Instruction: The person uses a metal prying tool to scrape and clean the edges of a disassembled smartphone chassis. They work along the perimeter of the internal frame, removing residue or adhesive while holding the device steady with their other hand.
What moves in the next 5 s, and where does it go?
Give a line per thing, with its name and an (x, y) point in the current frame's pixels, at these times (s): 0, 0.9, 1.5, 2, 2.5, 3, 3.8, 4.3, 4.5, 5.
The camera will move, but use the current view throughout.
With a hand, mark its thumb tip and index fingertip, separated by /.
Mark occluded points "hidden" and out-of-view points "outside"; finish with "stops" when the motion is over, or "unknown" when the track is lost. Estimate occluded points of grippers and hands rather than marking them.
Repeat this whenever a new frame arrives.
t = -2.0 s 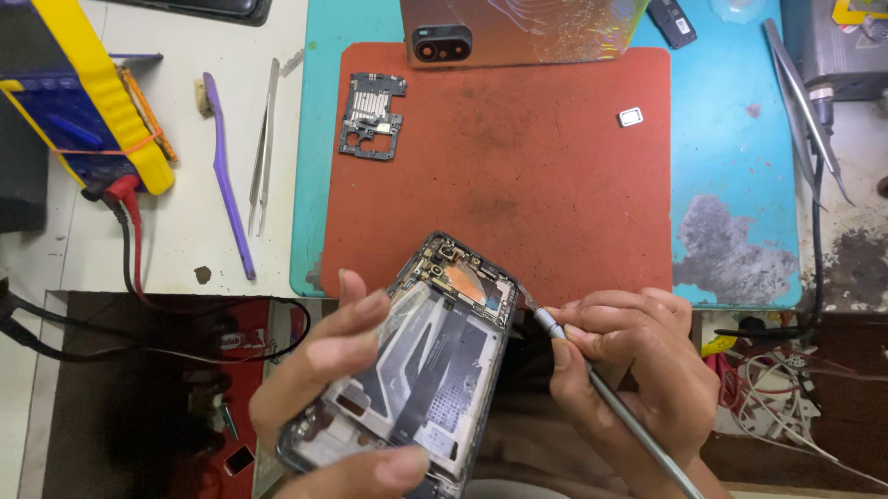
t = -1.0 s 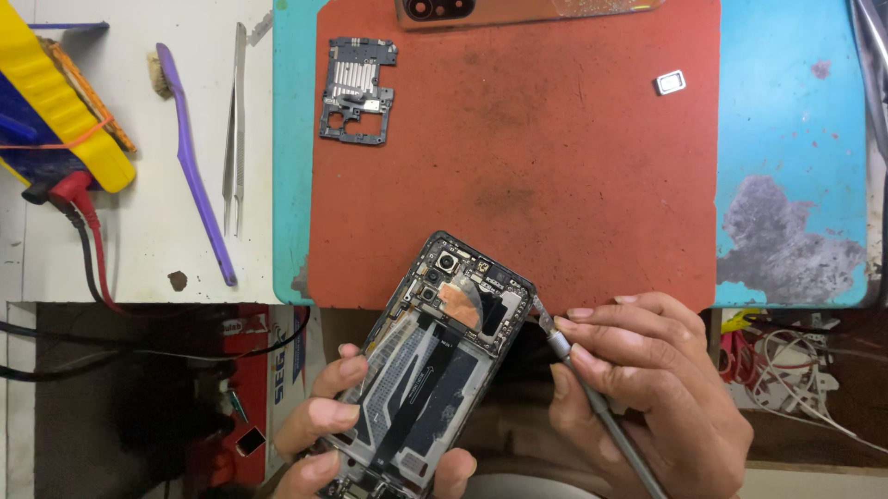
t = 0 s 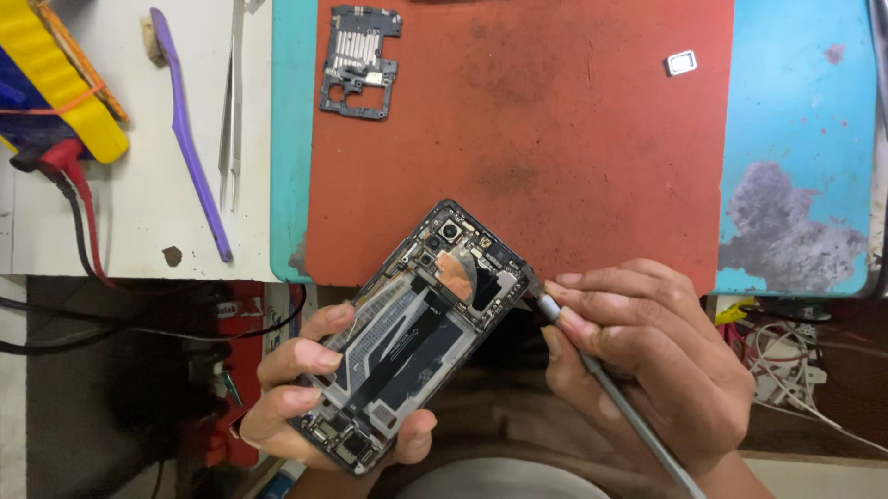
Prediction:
open smartphone chassis: (407, 340) (402, 334) (399, 336) (398, 328) (383, 322) (386, 319) (396, 323) (394, 319) (389, 323) (401, 326)
metal scraping knife: (619, 398) (611, 384) (608, 383) (602, 382) (591, 381) (597, 380) (597, 385) (600, 378) (595, 379) (590, 379)
left hand: (430, 419)/(308, 392) (408, 402)/(291, 371) (406, 404)/(288, 374) (394, 400)/(280, 360) (393, 401)/(280, 360) (391, 402)/(277, 357) (391, 397)/(280, 348) (394, 399)/(282, 351) (387, 391)/(277, 346) (390, 403)/(283, 353)
right hand: (551, 325)/(588, 335) (543, 322)/(584, 332) (543, 330)/(577, 330) (540, 333)/(574, 330) (540, 330)/(573, 334) (541, 331)/(576, 328) (518, 307)/(544, 311) (536, 325)/(568, 328) (535, 324)/(565, 330) (505, 299)/(530, 302)

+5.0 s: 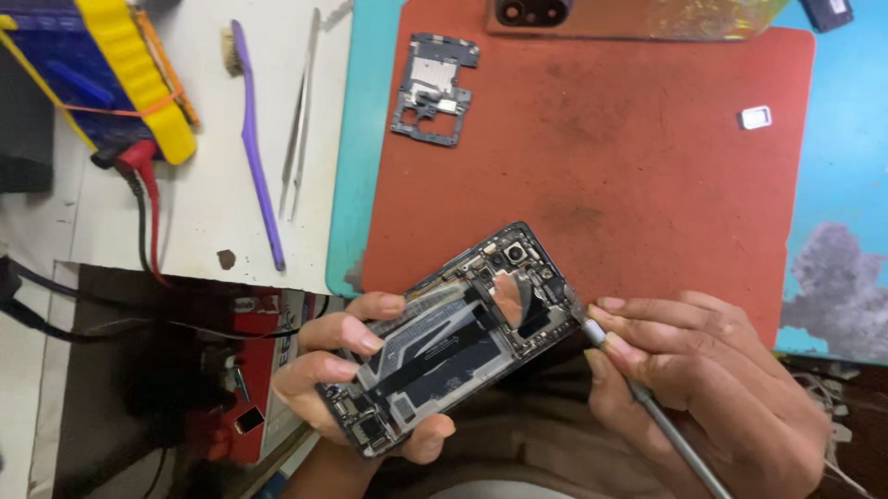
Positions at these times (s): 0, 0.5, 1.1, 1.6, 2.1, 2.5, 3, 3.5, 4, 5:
open smartphone chassis: (448, 340) (436, 340) (418, 341) outside outside (469, 479) outside outside outside outside
metal scraping knife: (658, 413) (651, 404) (631, 398) outside outside outside outside outside outside outside
left hand: (436, 418)/(330, 359) (436, 420)/(331, 366) (423, 436)/(311, 381) outside outside outside outside outside outside outside
right hand: (565, 323)/(596, 329) (569, 321)/(606, 329) (515, 294)/(553, 288) (880, 497)/(868, 418) outside/(774, 419) (646, 486)/(689, 461) outside (648, 498)/(668, 479) outside outside

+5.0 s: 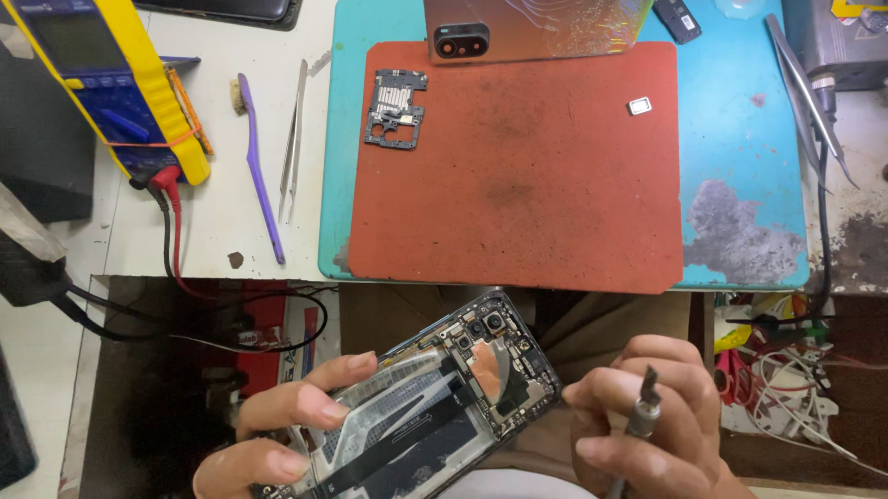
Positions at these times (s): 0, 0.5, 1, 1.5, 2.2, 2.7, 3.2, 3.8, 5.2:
open smartphone chassis: (411, 419) (402, 397) (406, 315) (407, 302) (412, 314) (411, 320) (407, 301) (400, 294) (455, 357)
metal scraping knife: (631, 450) (679, 419) (644, 362) (577, 334) (563, 348) (544, 328) (549, 327) (537, 310) (596, 328)
left hand: (328, 486)/(286, 433) (393, 465)/(293, 408) (416, 378)/(318, 325) (404, 347)/(318, 317) (372, 368)/(333, 340) (374, 365)/(333, 346) (356, 352)/(329, 322) (407, 358)/(327, 301) (402, 395)/(376, 348)
right hand: (562, 391)/(591, 429) (620, 409)/(635, 406) (613, 342)/(628, 331) (545, 315)/(564, 301) (540, 341)/(550, 328) (528, 317)/(533, 313) (525, 328)/(532, 313) (510, 293)/(518, 279) (548, 344)/(566, 314)

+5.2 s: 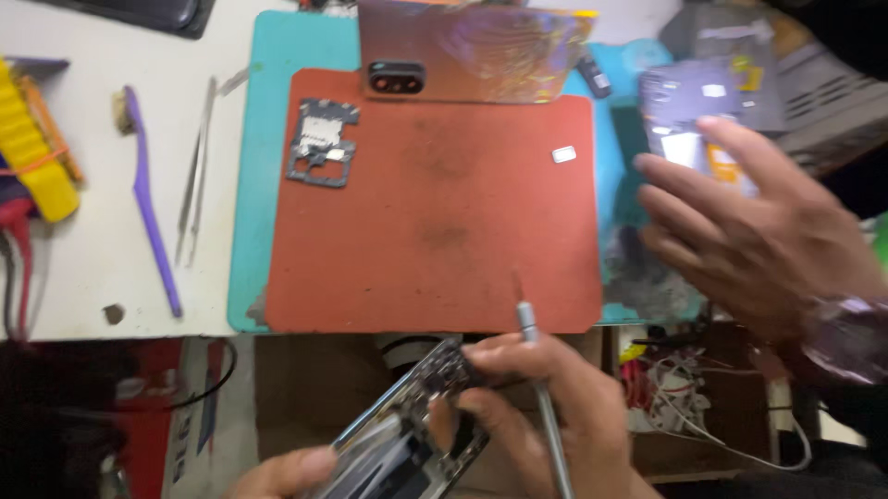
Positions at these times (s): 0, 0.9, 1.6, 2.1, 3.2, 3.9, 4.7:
open smartphone chassis: (400, 441) (386, 431) (366, 429) (364, 414) (357, 408) (349, 393) (349, 387)
metal scraping knife: (542, 395) (627, 455) (675, 486) (673, 491) (635, 468) (546, 433) (541, 425)
left hand: (341, 497)/(307, 444) (306, 463)/(314, 436) (398, 491)/(263, 422) (380, 490)/(264, 412) (328, 480)/(265, 401) (367, 456)/(247, 405) (355, 449)/(250, 398)
right hand: (497, 414)/(513, 382) (569, 446)/(579, 423) (642, 463)/(654, 461) (623, 488)/(644, 460) (605, 440)/(629, 434) (511, 407)/(520, 382) (523, 388)/(543, 375)

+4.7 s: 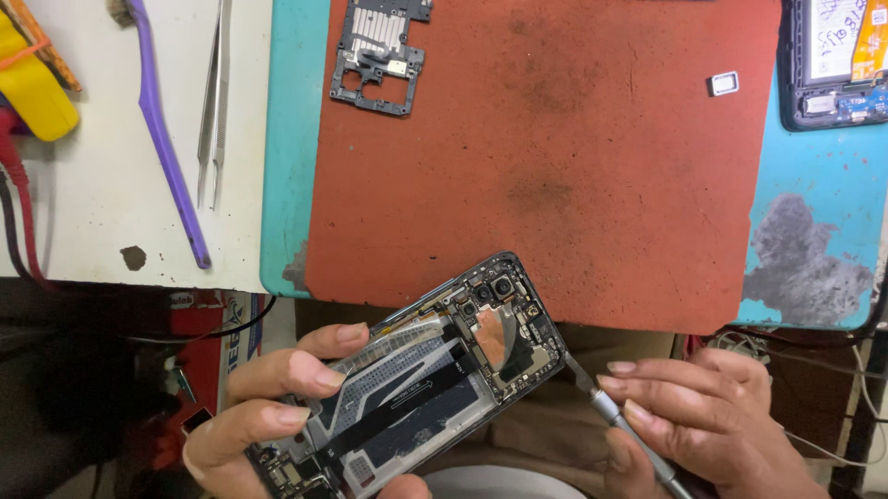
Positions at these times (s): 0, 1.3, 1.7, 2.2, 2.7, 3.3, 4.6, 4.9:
open smartphone chassis: (409, 391) (417, 394) (400, 386) (400, 390) (407, 403) (395, 383) outside outside
metal scraping knife: (649, 455) (634, 450) (613, 416) (612, 407) (623, 426) (653, 389) outside outside
left hand: (417, 474)/(289, 397) (420, 468)/(287, 407) (424, 479)/(290, 406) (415, 470)/(283, 390) (412, 454)/(276, 369) (386, 481)/(272, 394) outside outside
right hand: (625, 399)/(658, 391) (562, 378)/(603, 403) (579, 362)/(614, 393) (558, 344)/(601, 376) (543, 311)/(577, 340) (562, 317)/(591, 323) outside outside/(696, 498)

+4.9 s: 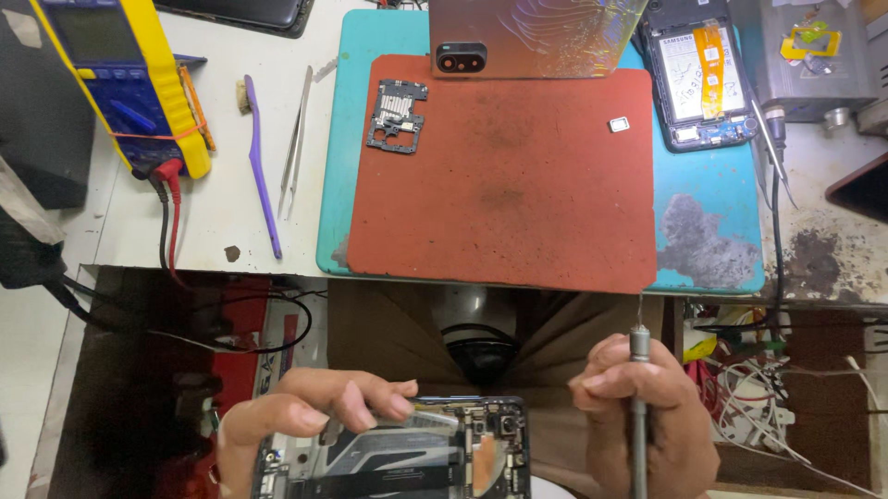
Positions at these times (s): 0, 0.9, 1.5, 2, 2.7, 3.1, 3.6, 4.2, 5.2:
open smartphone chassis: (395, 460) (223, 446) (434, 238) (417, 240) (413, 246) (415, 223) (430, 194) (439, 191) (442, 190)
metal scraping knife: (640, 413) (546, 463) (647, 370) (593, 306) (574, 288) (585, 284) (586, 290) (592, 296) (589, 298)
left hand: (295, 483)/(306, 404) (114, 468)/(85, 376) (404, 246)/(370, 155) (388, 251)/(343, 190) (386, 256)/(336, 198) (390, 225)/(353, 150) (415, 177)/(393, 102) (423, 173)/(416, 101) (425, 175)/(421, 101)
right hand: (598, 398)/(612, 390) (494, 425)/(448, 409) (614, 339)/(630, 329) (556, 275)/(573, 263) (544, 262)/(551, 252) (547, 251)/(557, 249) (553, 254)/(562, 255) (555, 259)/(570, 259) (561, 298)/(565, 261)

